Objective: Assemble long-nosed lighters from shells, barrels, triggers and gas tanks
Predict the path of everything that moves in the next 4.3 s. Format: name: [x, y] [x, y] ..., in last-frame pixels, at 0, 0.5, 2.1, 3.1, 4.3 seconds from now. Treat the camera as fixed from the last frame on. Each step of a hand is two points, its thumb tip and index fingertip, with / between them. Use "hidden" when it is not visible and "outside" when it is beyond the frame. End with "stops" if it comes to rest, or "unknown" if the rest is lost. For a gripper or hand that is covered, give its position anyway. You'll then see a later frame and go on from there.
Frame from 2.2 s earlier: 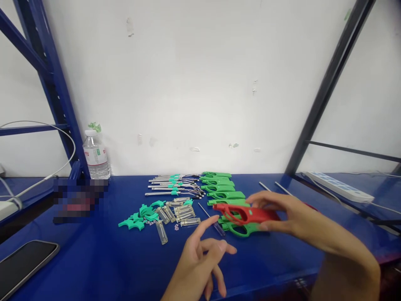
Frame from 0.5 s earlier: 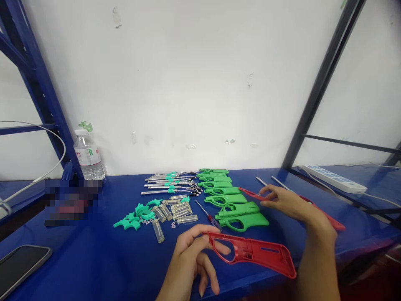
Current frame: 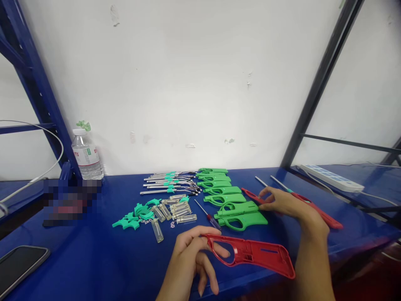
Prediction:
red lighter shell half with open interior: [251, 251] [236, 240] [226, 254] stops
red lighter shell cover half: [258, 199] hidden [264, 208] stops

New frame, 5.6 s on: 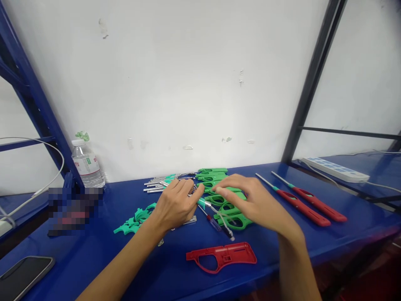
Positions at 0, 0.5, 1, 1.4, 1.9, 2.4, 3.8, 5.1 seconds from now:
metal barrel with teal collar and wires: [202, 202] [203, 201] [207, 198] [205, 196] [208, 198] [204, 192] [181, 261] [176, 262]
left hand: [193, 192]/[202, 186] [195, 195]/[202, 188] [203, 194]/[205, 191] [203, 193]/[203, 192] [202, 195]/[208, 191] [202, 196]/[207, 193] [175, 262]/[190, 252] [165, 277]/[200, 255]
right hand: [217, 189]/[213, 193] [208, 202]/[213, 216] [211, 199]/[212, 206] [214, 197]/[214, 198] [212, 200]/[214, 202] [217, 193]/[213, 188] [223, 254]/[221, 253] [226, 254]/[225, 255]

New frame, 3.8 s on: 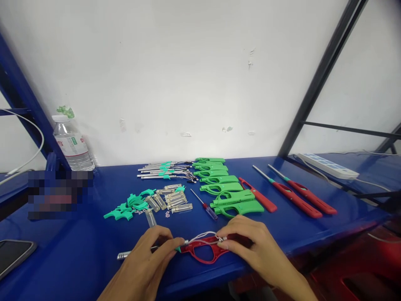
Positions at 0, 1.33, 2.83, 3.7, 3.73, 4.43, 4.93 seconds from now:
left hand: [168, 249]/[185, 239] [157, 262]/[194, 242] [154, 269]/[197, 246] [152, 266]/[199, 245] [152, 266]/[199, 245] [148, 267]/[195, 238] [155, 261]/[190, 249]
right hand: [218, 242]/[215, 241] [221, 241]/[220, 242] [222, 246]/[221, 247] [233, 240]/[209, 245] [233, 240]/[209, 245] [238, 243]/[213, 250] [239, 241]/[215, 249]

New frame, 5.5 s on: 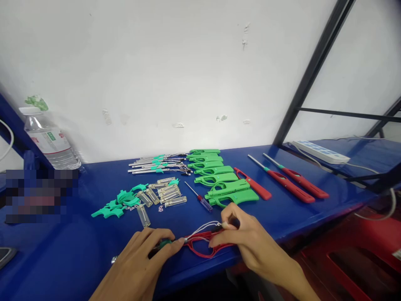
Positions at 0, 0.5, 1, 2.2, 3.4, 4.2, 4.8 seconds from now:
metal barrel with teal collar and wires: [164, 244] [164, 244] [164, 244] [165, 248] [162, 250] [139, 256] [141, 252]
teal plastic trigger: hidden hidden hidden hidden [151, 214] [205, 238] [209, 235]
left hand: [148, 256]/[184, 242] [150, 254]/[185, 240] [149, 255]/[185, 241] [128, 205]/[137, 203] [143, 212]/[151, 210] [188, 236]/[196, 243] [195, 236]/[199, 244]
right hand: [233, 232]/[207, 247] [232, 225]/[208, 234] [230, 223]/[209, 228] [232, 224]/[221, 234] [222, 228]/[215, 226] [221, 227]/[218, 230] [221, 229]/[219, 233]

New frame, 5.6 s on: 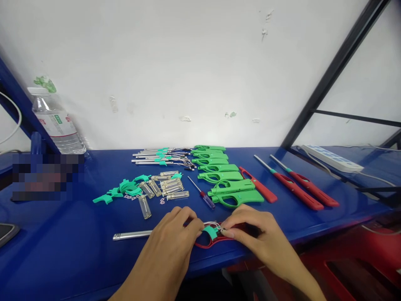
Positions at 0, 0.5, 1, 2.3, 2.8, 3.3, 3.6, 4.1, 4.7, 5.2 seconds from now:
left hand: [190, 226]/[201, 234] [189, 228]/[201, 232] [184, 231]/[202, 234] [200, 238]/[204, 243] [200, 237]/[203, 238] [198, 239]/[201, 242] [198, 237]/[202, 240] [199, 237]/[203, 239] [193, 236]/[206, 240] [193, 238]/[207, 243]
right hand: [223, 229]/[221, 233] [223, 230]/[222, 232] [221, 237]/[222, 237] [220, 234]/[220, 235] [217, 236]/[218, 238] [216, 236]/[221, 245] [220, 235]/[217, 244] [220, 233]/[216, 236] [227, 235]/[222, 240] [226, 235]/[226, 245]

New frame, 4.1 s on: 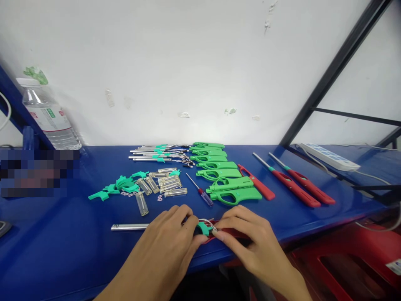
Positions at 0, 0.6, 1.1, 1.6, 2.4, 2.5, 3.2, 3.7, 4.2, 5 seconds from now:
metal barrel with teal collar and wires: [143, 227] [142, 230] [143, 231] [126, 235] [140, 227] [140, 228] [140, 223] stops
teal plastic trigger: [204, 228] [206, 233] [207, 233] [204, 229] [207, 236] [208, 236] [205, 232] stops
left hand: [197, 234]/[201, 236] [191, 233]/[204, 236] [190, 235]/[205, 240] [183, 228]/[193, 229] [184, 231]/[197, 235] [185, 231]/[200, 235] [181, 227]/[197, 230] [181, 227]/[193, 233] [178, 227]/[194, 230] [177, 225]/[191, 230]
right hand: [218, 231]/[214, 233] [224, 232]/[220, 237] [223, 233]/[223, 243] [225, 221]/[215, 216] [220, 223]/[216, 232] [220, 223]/[217, 231] [213, 210]/[210, 221] [215, 211]/[213, 225] stops

